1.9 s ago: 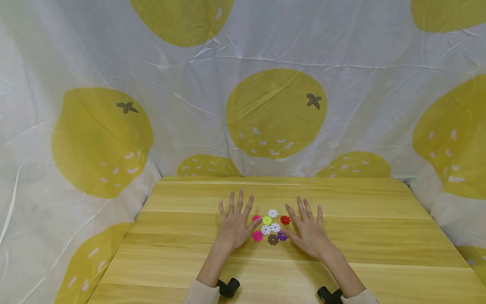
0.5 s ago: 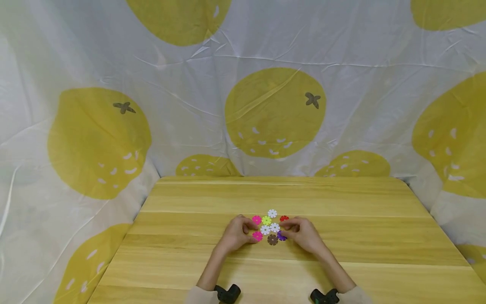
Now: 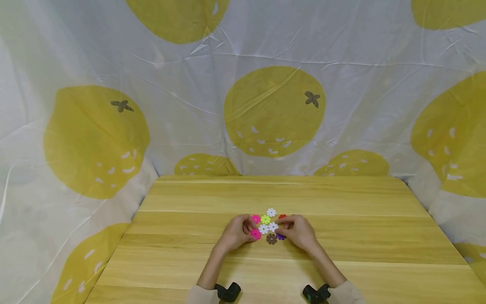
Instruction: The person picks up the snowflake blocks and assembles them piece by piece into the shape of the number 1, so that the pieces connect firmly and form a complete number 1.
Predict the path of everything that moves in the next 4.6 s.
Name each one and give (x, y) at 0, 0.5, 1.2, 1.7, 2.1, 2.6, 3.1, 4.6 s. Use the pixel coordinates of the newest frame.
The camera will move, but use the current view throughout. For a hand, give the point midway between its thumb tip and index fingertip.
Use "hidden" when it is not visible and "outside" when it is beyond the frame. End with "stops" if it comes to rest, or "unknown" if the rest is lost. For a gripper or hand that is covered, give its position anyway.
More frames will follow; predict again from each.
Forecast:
pink snowflake block: (256, 234) (257, 230) (262, 227) (262, 223) (262, 222) (263, 222) (264, 221) (259, 220)
left hand: (251, 236) (252, 230) (257, 225) (257, 223) (257, 222) (258, 221) (259, 221) (262, 222)
right hand: (271, 229) (269, 230) (270, 226) (267, 222) (267, 220) (267, 221) stops

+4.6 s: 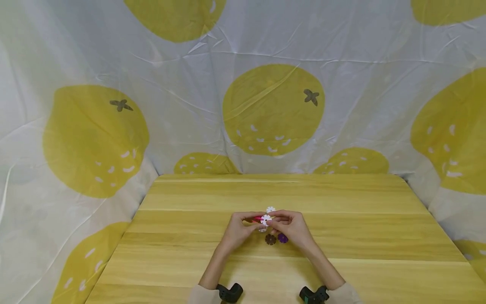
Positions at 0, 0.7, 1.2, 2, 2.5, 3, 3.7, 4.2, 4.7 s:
pink snowflake block: (258, 219) (245, 215) (246, 217) (250, 219) stops
white snowflake block: (266, 220) (252, 215) (253, 218) (258, 221) stops
left hand: (261, 221) (248, 216) (250, 219) (254, 222) stops
right hand: (263, 219) (257, 228) (260, 231) (264, 222) (263, 220) (264, 219) (263, 221) stops

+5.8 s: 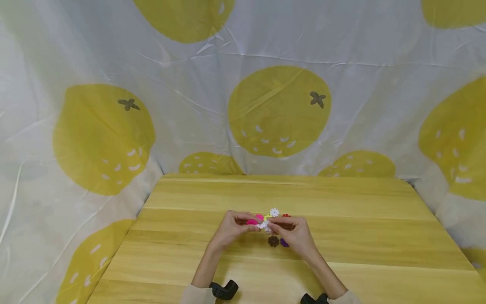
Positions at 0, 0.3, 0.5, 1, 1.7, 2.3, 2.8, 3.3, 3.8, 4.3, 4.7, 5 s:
pink snowflake block: (252, 222) (256, 220) (257, 223) (254, 224) (247, 221) stops
white snowflake block: (261, 225) (264, 221) (264, 223) (261, 223) (253, 220) stops
red snowflake block: (286, 216) (286, 216) (286, 216) (286, 216) (286, 216) (285, 219) (283, 223) (272, 222) (270, 222) stops
left hand: (256, 225) (258, 222) (263, 223) (267, 225) (259, 221) stops
right hand: (264, 224) (268, 220) (268, 220) (267, 221) (286, 213) (281, 220) (280, 221) (269, 222) (266, 222) stops

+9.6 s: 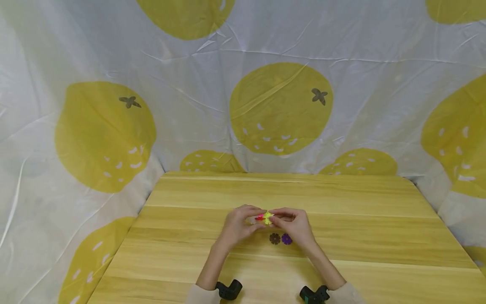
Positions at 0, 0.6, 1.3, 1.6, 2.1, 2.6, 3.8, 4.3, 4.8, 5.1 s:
white snowflake block: (252, 220) (242, 219) (236, 219) (235, 220) (235, 220) (235, 219) hidden hidden hidden hidden
red snowflake block: (260, 218) (248, 216) (242, 217) (241, 217) (241, 218) (241, 217) (249, 221) stops
yellow snowflake block: (267, 218) (256, 215) (250, 216) (249, 217) (249, 217) (250, 217) (258, 222) stops
left hand: (260, 220) (251, 217) (245, 218) (245, 220) (245, 220) (246, 219) (254, 223) (254, 223) (256, 222) (260, 221)
right hand: (266, 217) (261, 210) (255, 217) (253, 218) (253, 220) (254, 217) (259, 220) (260, 219) (262, 217) (265, 216)

